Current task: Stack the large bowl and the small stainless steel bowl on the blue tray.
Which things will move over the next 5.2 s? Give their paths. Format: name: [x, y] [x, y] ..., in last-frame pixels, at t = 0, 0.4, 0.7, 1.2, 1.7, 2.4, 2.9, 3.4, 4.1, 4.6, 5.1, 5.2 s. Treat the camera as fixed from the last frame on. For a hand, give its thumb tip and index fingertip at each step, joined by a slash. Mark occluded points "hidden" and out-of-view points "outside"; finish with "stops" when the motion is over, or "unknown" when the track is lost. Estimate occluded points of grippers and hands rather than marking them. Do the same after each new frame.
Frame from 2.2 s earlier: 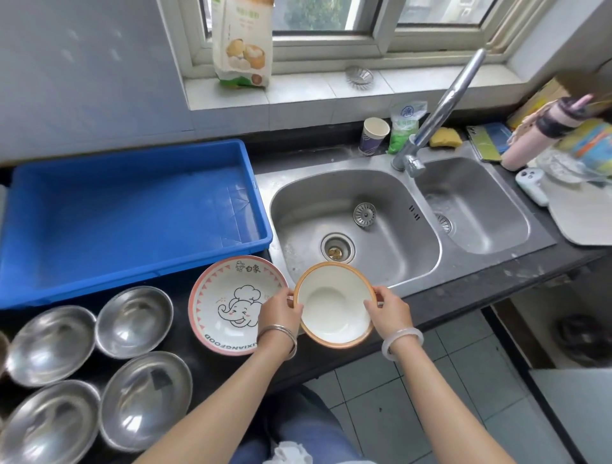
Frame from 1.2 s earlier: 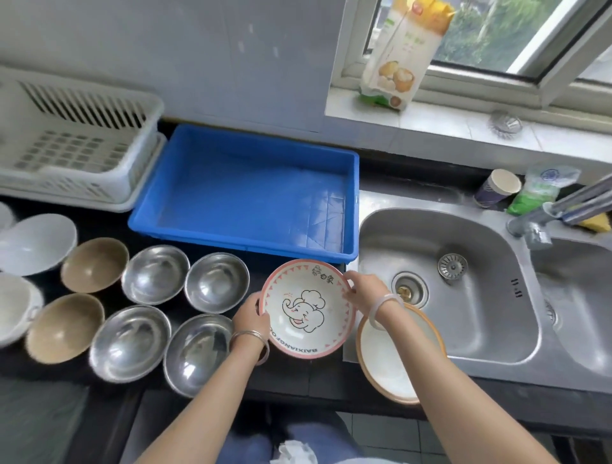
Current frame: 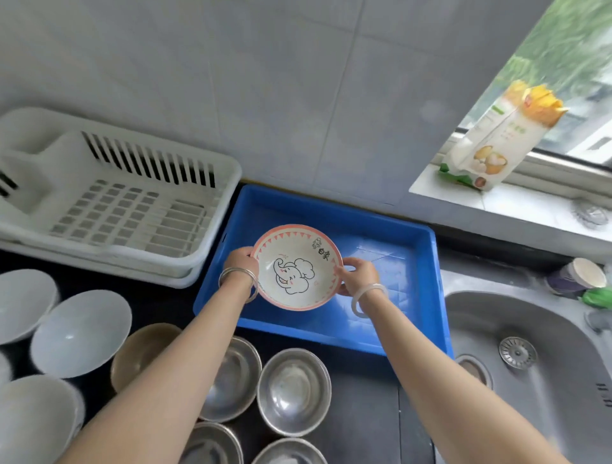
large red-rimmed elephant bowl: [297, 267] [290, 266] [285, 258] [277, 234] [278, 235] [279, 266] stops
large orange-rimmed bowl: outside outside outside outside outside outside outside [458, 386] [299, 229] [282, 229] [277, 227] [277, 227]
left hand: [252, 264]/[266, 263] [251, 270]/[261, 266] [253, 272]/[256, 271] [245, 248]/[251, 248] [258, 258]/[261, 258] [489, 446]/[474, 417] [475, 459]/[474, 438] [422, 363]/[427, 362] [263, 239]/[268, 231] [251, 238]/[253, 230] [248, 238]/[246, 224] [248, 239]/[246, 224]
right hand: [337, 268]/[336, 262] [327, 274]/[325, 269] [316, 279]/[320, 267] [305, 258]/[311, 247] [309, 254]/[313, 249] outside/[538, 441] outside [516, 412]/[509, 393] [338, 229]/[331, 230] [316, 230]/[311, 233] [307, 228]/[313, 220] [309, 228]/[314, 221]

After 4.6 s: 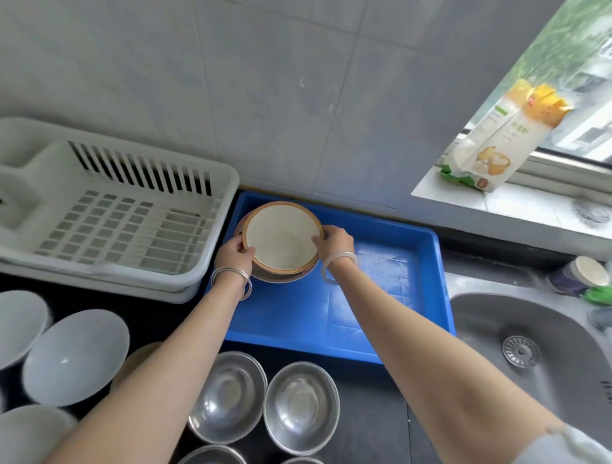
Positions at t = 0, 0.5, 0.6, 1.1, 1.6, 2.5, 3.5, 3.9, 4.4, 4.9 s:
small stainless steel bowl: [301, 408] [301, 408] [301, 408] [301, 408] [301, 408] [353, 410] [329, 431] [352, 381] [366, 282] [359, 275]
small stainless steel bowl: [302, 461] [302, 461] [302, 461] [302, 461] [302, 461] [318, 442] [330, 463] [349, 417] [363, 310] [355, 302]
left hand: [251, 249]/[252, 240] [248, 249]/[245, 234] [248, 250]/[246, 234] [264, 342]/[258, 323] outside/[278, 448] [292, 429]/[295, 415] [295, 440]/[288, 415] [313, 384]/[307, 366] [338, 283]/[333, 275] [333, 279]/[331, 274]
right hand: [318, 238]/[313, 241] [309, 236]/[314, 227] [311, 236]/[315, 228] [329, 289]/[318, 287] [338, 412]/[334, 395] [390, 407]/[377, 401] [359, 420]/[355, 407] [383, 369]/[376, 359] [391, 283]/[383, 279] [381, 284]/[376, 279]

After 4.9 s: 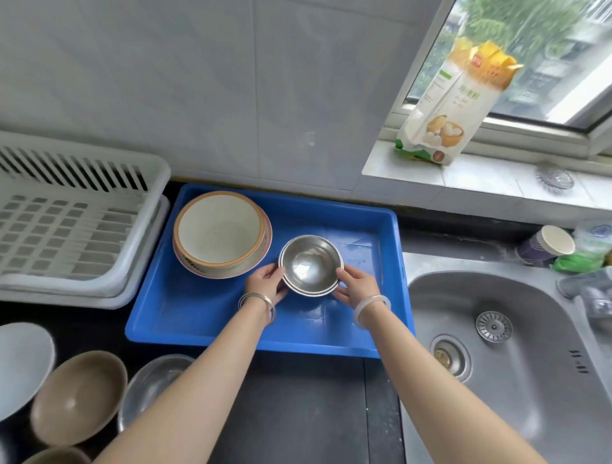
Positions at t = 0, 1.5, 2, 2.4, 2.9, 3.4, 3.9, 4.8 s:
small stainless steel bowl: [311, 264] [304, 253] stops
small stainless steel bowl: [311, 292] [311, 260] stops
small stainless steel bowl: [153, 387] [153, 387] [153, 387] [172, 405] [184, 463] outside [197, 452] [314, 230]
small stainless steel bowl: outside outside outside outside outside outside outside [315, 258]
left hand: [283, 270]/[284, 265] [270, 303]/[268, 289] outside outside outside outside [156, 445]/[163, 435] [285, 237]/[282, 224]
right hand: [336, 271]/[333, 266] [317, 289]/[306, 296] [204, 405]/[215, 375] [209, 404]/[204, 384] [228, 427]/[221, 421] [226, 439]/[222, 438] [238, 431]/[234, 416] [341, 232]/[336, 227]

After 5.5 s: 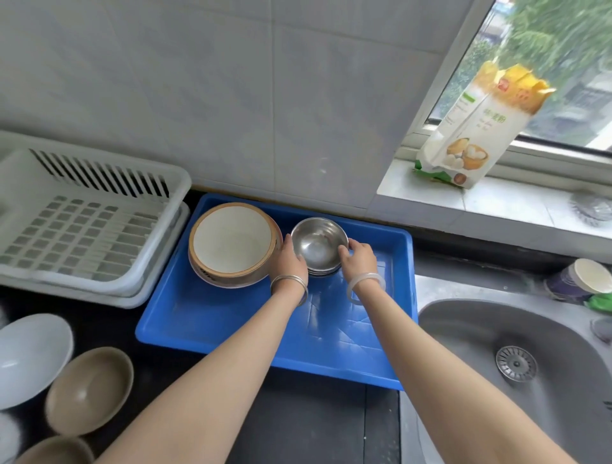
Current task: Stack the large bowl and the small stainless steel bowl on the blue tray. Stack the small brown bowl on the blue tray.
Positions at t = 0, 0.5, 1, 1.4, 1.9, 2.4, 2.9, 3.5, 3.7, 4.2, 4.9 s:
small brown bowl: [89, 390] [89, 390] [89, 390] [91, 391] [81, 443] outside [119, 441] [339, 309] [364, 305] [371, 276] [376, 256]
small brown bowl: [55, 452] [55, 452] [55, 452] outside outside outside [159, 447] [342, 330] [363, 327] [367, 297] [372, 277]
left hand: [294, 253]/[288, 234] [287, 278]/[278, 256] [120, 447]/[107, 425] outside outside outside outside/[84, 442] [311, 315]/[313, 303] [341, 311]/[340, 299] [353, 289]/[361, 282] [361, 277]/[369, 267]
right hand: [342, 246]/[340, 245] [341, 257]/[340, 252] [180, 370]/[177, 373] [122, 388]/[137, 365] [125, 417]/[122, 410] [119, 446]/[123, 437] [158, 415]/[163, 392] [364, 324]/[357, 317] [379, 329]/[378, 315] [380, 298]/[378, 293] [391, 272]/[381, 273]

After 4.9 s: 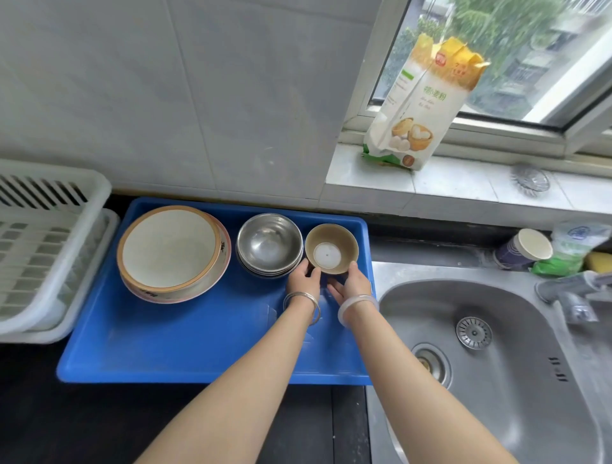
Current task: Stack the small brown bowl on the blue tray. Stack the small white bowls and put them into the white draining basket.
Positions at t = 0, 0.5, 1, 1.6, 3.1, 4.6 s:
left hand: [318, 272]/[326, 260] [294, 293]/[292, 277] outside/[22, 445] outside outside outside
right hand: [348, 263]/[339, 264] [340, 286]/[330, 286] [116, 397]/[112, 393] outside outside outside

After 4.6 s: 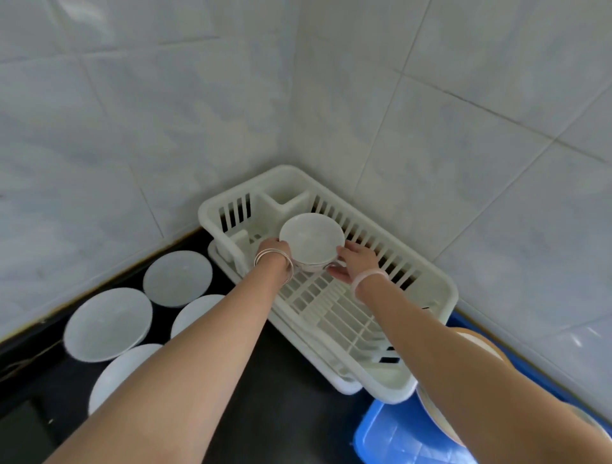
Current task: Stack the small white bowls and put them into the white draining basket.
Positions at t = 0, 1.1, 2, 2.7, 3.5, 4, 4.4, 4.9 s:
small white bowl: [194, 314] [194, 314] [211, 328] [150, 352] [150, 381] [172, 367] [290, 281] [374, 278]
small white bowl: [120, 375] [120, 375] [143, 387] [143, 398] [157, 420] [179, 411] [294, 323] [372, 311]
left hand: [281, 251]/[289, 243] [275, 241]/[285, 244] [110, 430]/[83, 397] [88, 421]/[95, 392] [109, 413]/[109, 385] [127, 398]/[124, 369] [248, 301]/[252, 275] [350, 285]/[352, 270]
right hand: [336, 248]/[338, 240] [339, 243]/[343, 237] [230, 347]/[243, 326] [187, 351]/[175, 341] [174, 381]/[182, 361] [204, 367]/[208, 341] [324, 290]/[323, 269] [398, 261]/[397, 274]

